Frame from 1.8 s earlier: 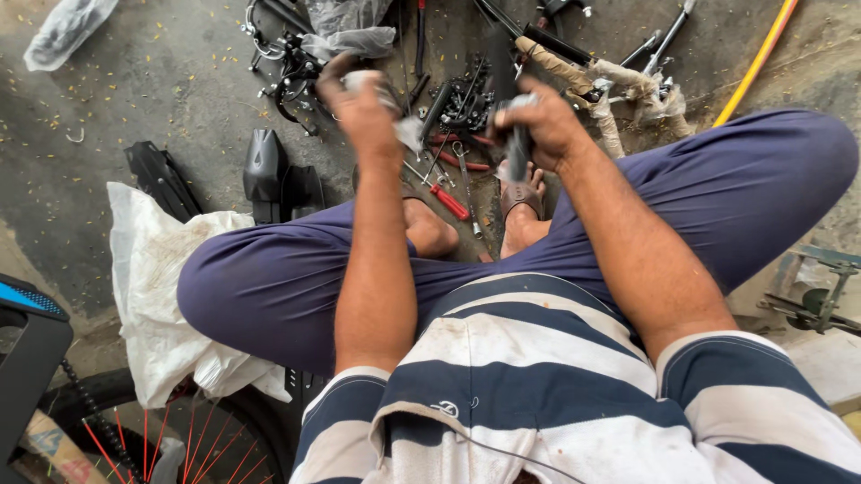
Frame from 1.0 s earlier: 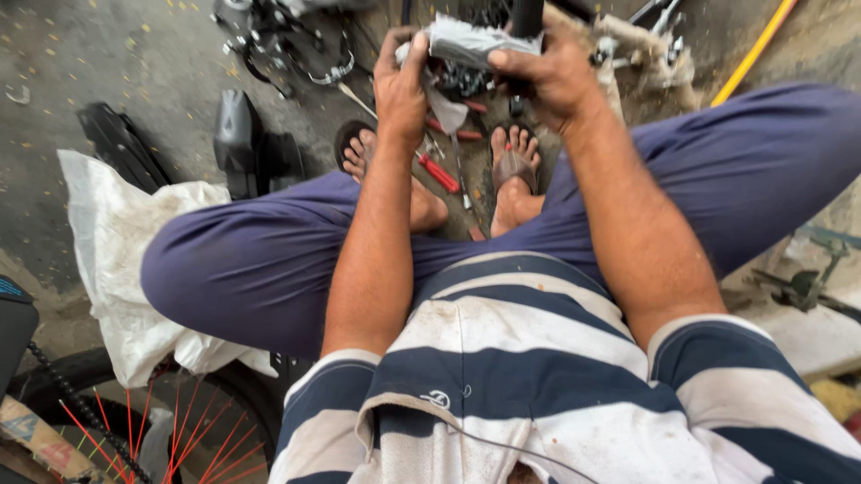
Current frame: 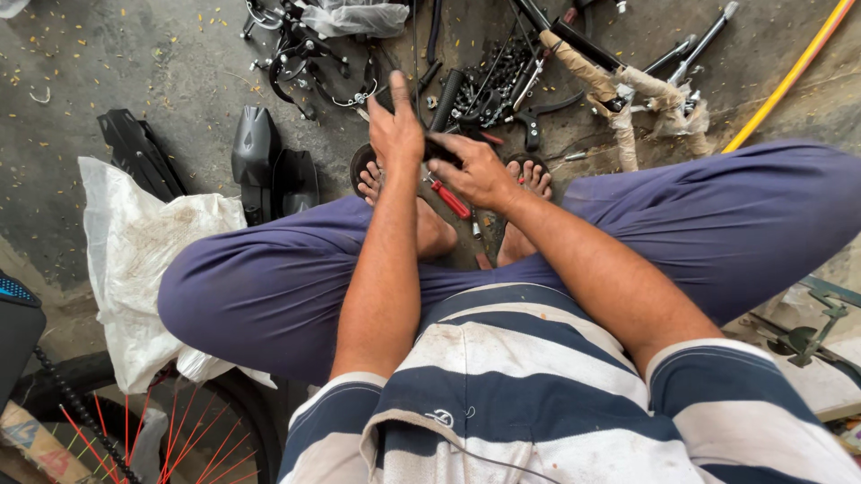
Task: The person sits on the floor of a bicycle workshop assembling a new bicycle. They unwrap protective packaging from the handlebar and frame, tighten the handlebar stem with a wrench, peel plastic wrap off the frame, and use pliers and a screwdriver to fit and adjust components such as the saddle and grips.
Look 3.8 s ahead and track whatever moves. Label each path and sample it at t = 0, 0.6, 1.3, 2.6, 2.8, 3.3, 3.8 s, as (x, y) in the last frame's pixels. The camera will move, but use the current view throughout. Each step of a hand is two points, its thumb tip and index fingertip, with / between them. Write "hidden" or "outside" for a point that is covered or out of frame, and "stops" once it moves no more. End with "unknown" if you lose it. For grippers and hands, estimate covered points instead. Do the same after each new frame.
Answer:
black rubber handlebar grip: (401, 114) (466, 111) (445, 93) (447, 123) (450, 112) stops
crumpled clear plastic wrap: hidden hidden outside (438, 111) (447, 100) (422, 105) (374, 120)
left hand: (405, 66)/(381, 73) (449, 67)/(459, 73) outside (435, 73)/(433, 98) (428, 69)/(423, 97) (441, 84)/(431, 108) (350, 57)/(341, 81)
right hand: (431, 161)/(431, 128) (458, 115)/(455, 101) (419, 95)/(426, 74) (455, 142)/(455, 130) (445, 142)/(448, 95) (443, 136)/(445, 122) (494, 112)/(505, 102)

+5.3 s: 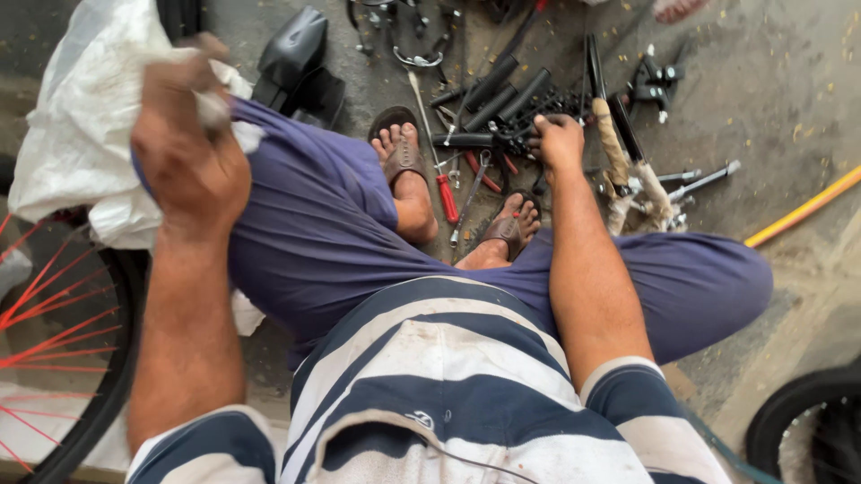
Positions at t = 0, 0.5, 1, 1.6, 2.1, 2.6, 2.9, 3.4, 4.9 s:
white woven sack: (87, 121) (87, 121) (99, 143) (138, 145) (121, 152) (89, 118) (102, 145) stops
crumpled clear plastic wrap: (222, 114) (137, 180) (90, 215) hidden hidden hidden hidden hidden hidden
black brake lever with silver adjuster: (514, 140) hidden hidden hidden hidden hidden (511, 138) (519, 141) (481, 42)
left hand: (241, 104)/(228, 69) (8, 159)/(36, 174) (106, 204)/(84, 206) (226, 250)/(218, 234) (155, 93)/(175, 96) (149, 139)/(148, 141) (162, 235)/(146, 232) (168, 284)/(144, 284) (477, 28)/outside
right hand: (532, 105)/(532, 109) (475, 131)/(483, 121) (476, 146)/(487, 134) (177, 218)/(186, 203) (188, 326)/(189, 316) (436, 151)/(432, 130) (522, 147)/(521, 114) (531, 153)/(535, 131) (464, 173)/(487, 177)

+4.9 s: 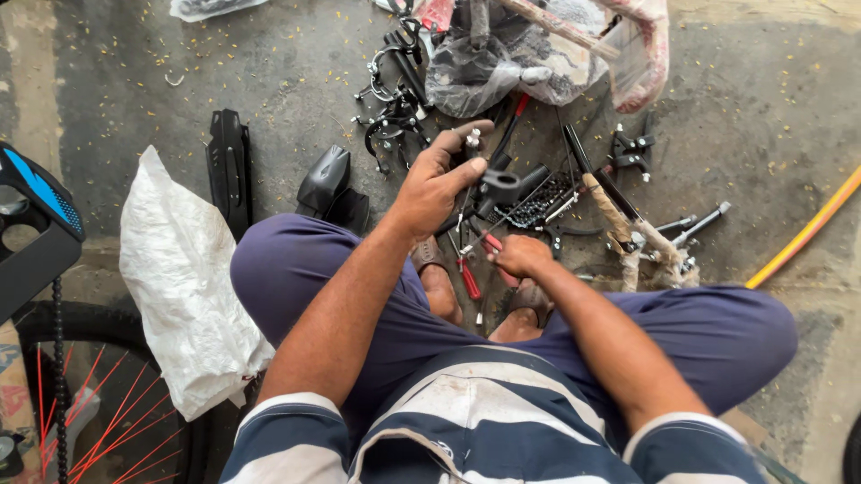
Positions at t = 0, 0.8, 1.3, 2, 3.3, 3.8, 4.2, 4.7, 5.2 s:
red-handled pliers: (492, 247) (565, 250) (543, 247) (527, 262) (565, 210) (585, 215) (587, 223) (603, 252) (589, 258)
black brake lever with silver adjuster: (487, 172) (465, 183) (493, 211) (482, 206) hidden (441, 192) stops
black brake lever with silver adjuster: (558, 234) (558, 234) (558, 234) (558, 234) hidden (570, 251) (559, 247) (537, 239) (528, 244)
left hand: (482, 161)/(486, 131) (474, 199)/(465, 173) (501, 233)/(503, 205) (497, 246)/(496, 179) (502, 203)/(498, 173) (537, 218)/(540, 199) (564, 258)/(576, 229) (544, 244)/(556, 222) (538, 235)/(550, 240)
right hand: (484, 257)/(504, 256) (538, 326)/(539, 313) (526, 291)/(529, 263) (512, 311)/(517, 302) (546, 242)/(577, 230) (570, 259)/(587, 265) (575, 273)/(565, 263) (574, 305)/(570, 293) (567, 312)/(568, 288)

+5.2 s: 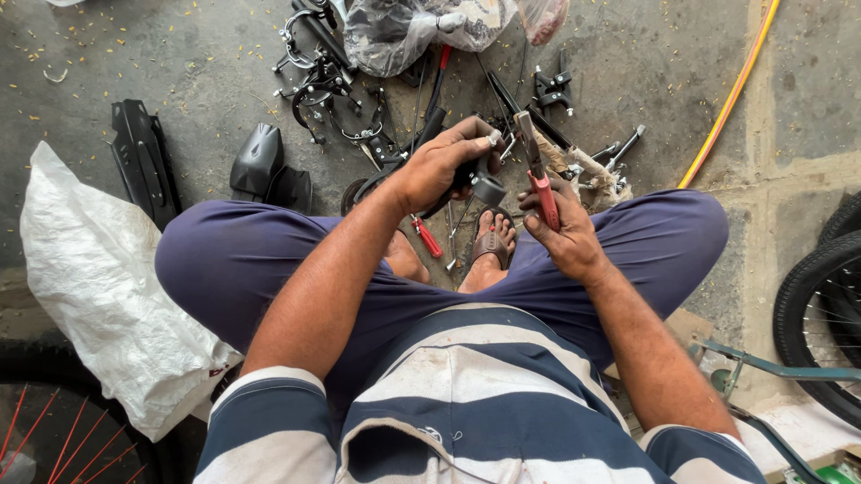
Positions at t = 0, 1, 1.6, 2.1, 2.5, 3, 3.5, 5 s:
red-handled pliers: (537, 171) (527, 187) (525, 185) (563, 192) (516, 188) (511, 192) (518, 189) (517, 187)
left hand: (486, 142)/(498, 147) (499, 166)/(496, 150) (500, 181)/(494, 163) (500, 177)/(497, 154) (491, 161)/(489, 150) stops
right hand: (526, 219)/(523, 199) (518, 233)/(521, 219) (531, 218)/(531, 201) (541, 208)/(546, 196) (510, 230)/(512, 208) (506, 240)/(504, 226) (515, 234)/(514, 218) (510, 238)/(509, 213)

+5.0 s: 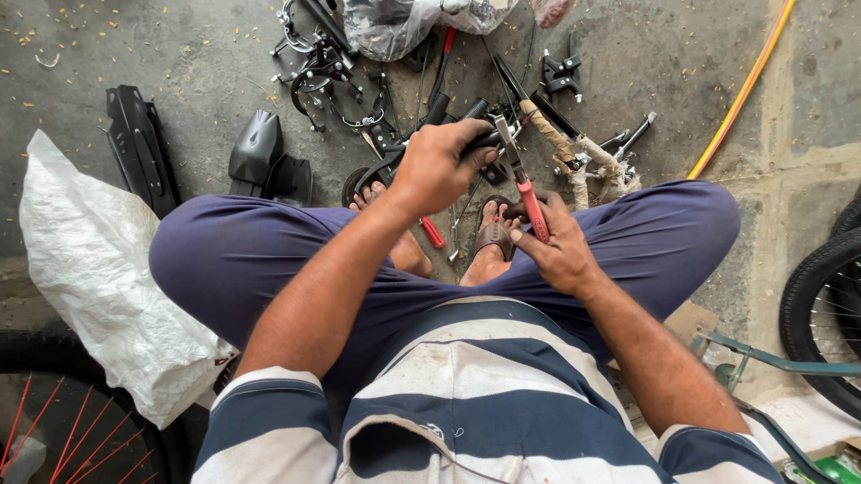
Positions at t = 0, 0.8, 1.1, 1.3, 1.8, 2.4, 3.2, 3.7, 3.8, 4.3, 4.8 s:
red-handled pliers: (522, 181) (527, 185) (524, 183) (524, 182) (518, 181) (514, 185) (523, 189) (547, 177) (578, 164) (635, 157) (541, 182)
black brake lever with silver adjuster: (482, 149) (474, 147) (477, 172) (469, 179) (479, 149) (468, 157) (477, 135) (464, 124) (467, 125) (476, 132) (471, 132)
left hand: (493, 155)/(493, 134) (491, 148)/(486, 132) (497, 151)/(499, 146) (489, 157)/(497, 163) (491, 149)/(489, 127) (487, 161)/(484, 139) (484, 162)/(475, 78) (490, 155)/(459, 69) (490, 157)/(461, 70) (496, 164)/(471, 78) (488, 156)/(473, 88)
right hand: (514, 235)/(513, 208) (521, 234)/(521, 195) (519, 229)/(522, 191) (522, 228)/(523, 191) (511, 237)/(511, 218) (511, 236)/(512, 213) (513, 239)/(512, 223) (538, 220)/(532, 210) (555, 208)/(552, 199) (563, 197)/(570, 185) (531, 227)/(535, 193)

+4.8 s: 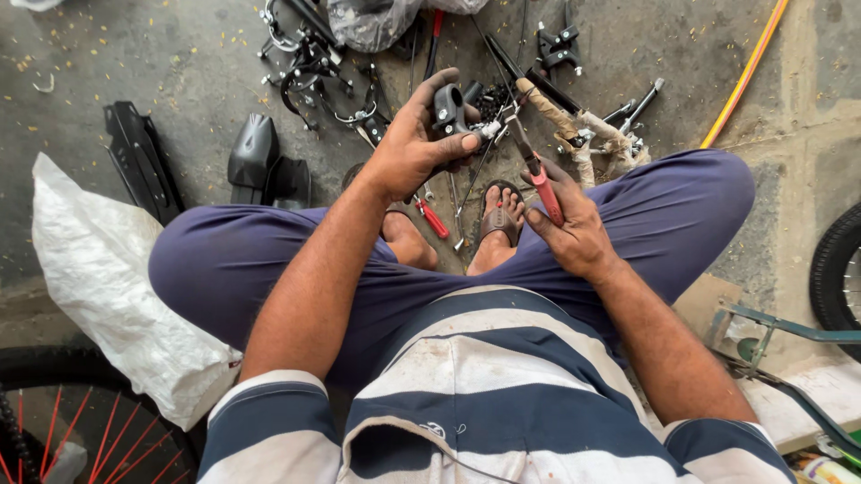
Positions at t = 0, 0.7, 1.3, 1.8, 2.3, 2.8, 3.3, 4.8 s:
red-handled pliers: (533, 164) (514, 172) (516, 187) (539, 176) (548, 174) (545, 172) (558, 158) (566, 200)
black brake lever with silver adjuster: (455, 118) (450, 125) (455, 142) (454, 128) (445, 145) (448, 125) (458, 137) (475, 143)
left hand: (473, 143)/(454, 71) (475, 154)/(461, 76) (464, 172)/(480, 97) (460, 147)/(462, 58) (473, 177)/(477, 99) (481, 163)/(479, 136) (480, 179)/(476, 158) (487, 175)/(488, 170)
right hand: (526, 213)/(528, 177) (516, 221)/(516, 174) (520, 229)/(515, 191) (547, 227)/(539, 179) (566, 188)/(558, 168) (558, 212)/(553, 177) (600, 179)/(586, 149) (594, 236)/(604, 221)

